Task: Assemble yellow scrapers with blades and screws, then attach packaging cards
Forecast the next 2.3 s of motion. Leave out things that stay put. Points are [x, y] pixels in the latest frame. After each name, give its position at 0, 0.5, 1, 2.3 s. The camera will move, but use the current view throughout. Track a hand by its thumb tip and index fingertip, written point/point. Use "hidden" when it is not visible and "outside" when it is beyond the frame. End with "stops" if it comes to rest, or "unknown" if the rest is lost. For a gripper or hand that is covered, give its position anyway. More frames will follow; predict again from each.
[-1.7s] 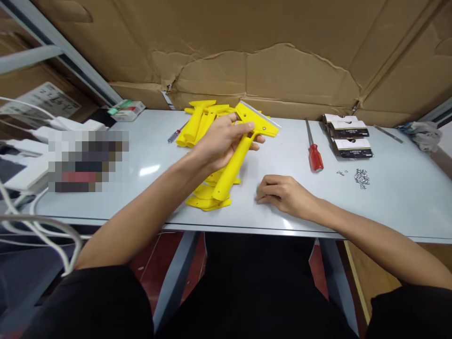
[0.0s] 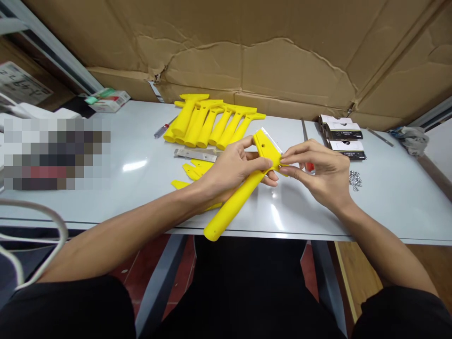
yellow scraper with blade: [245, 189] [246, 182] [244, 187] [242, 172]
red-handled screwdriver: [307, 144] [307, 144] [307, 144] [382, 130]
left hand: [279, 164]/[275, 150] [280, 164]/[275, 148] [289, 171]/[276, 150] [266, 191]/[274, 196]
right hand: [282, 171]/[280, 165] [284, 170]/[281, 164] [284, 174]/[280, 168] outside

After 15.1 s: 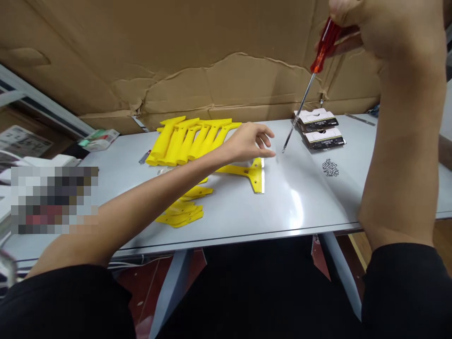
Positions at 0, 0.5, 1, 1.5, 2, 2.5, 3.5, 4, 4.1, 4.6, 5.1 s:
red-handled screwdriver: [314, 73] [311, 91] [308, 104] [306, 115] [292, 119] [291, 122] [302, 129] [310, 134] [309, 134] [303, 134] [297, 131]
small silver screw: [282, 152] [280, 147] [260, 144] [240, 142] [217, 140] [221, 144] [245, 170] [257, 183] stops
left hand: [273, 154]/[273, 139] [288, 157]/[285, 154] [258, 143]/[241, 146] [226, 145]/[223, 142] [224, 143]/[223, 146] [225, 143]/[222, 145] [234, 172]/[250, 172] [230, 171]/[251, 170] [229, 171]/[251, 170] [235, 176]/[253, 178] [235, 179]/[257, 182]

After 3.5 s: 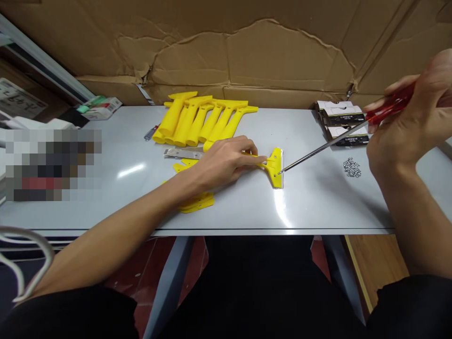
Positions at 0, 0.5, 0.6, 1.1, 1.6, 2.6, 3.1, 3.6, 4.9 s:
yellow scraper with blade: [247, 158] [248, 157] [247, 157] [243, 157] [243, 158] [245, 164] [242, 162] [234, 153] [244, 189]
red-handled screwdriver: [341, 121] [354, 127] [353, 127] [351, 126] [350, 120] [369, 103] [372, 105] [370, 105] [348, 107]
small silver screw: [267, 159] [278, 175] [278, 175] [280, 176] [282, 175] hidden hidden [276, 125] [282, 178]
small silver screw: [300, 161] [300, 161] [300, 161] [300, 161] [300, 161] [300, 161] [300, 161] [291, 160] [272, 156]
left hand: [251, 160]/[268, 162] [246, 159]/[269, 161] [246, 159]/[269, 161] [253, 165]/[270, 169] [251, 168]/[274, 174] [252, 172]/[279, 179] [253, 167]/[277, 170] [247, 139]/[253, 98] [284, 173]/[268, 161]

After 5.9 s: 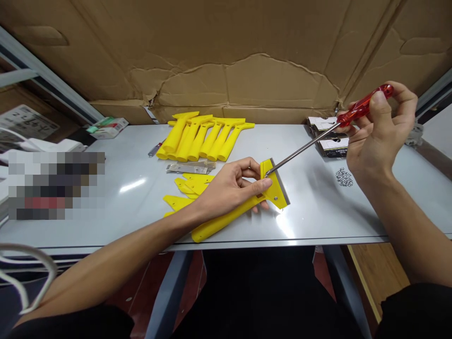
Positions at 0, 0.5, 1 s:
red-handled screwdriver: [335, 125] [343, 123] [356, 116]
right hand: [382, 91]/[388, 90] [394, 88]/[402, 84] [413, 82]/[419, 80]

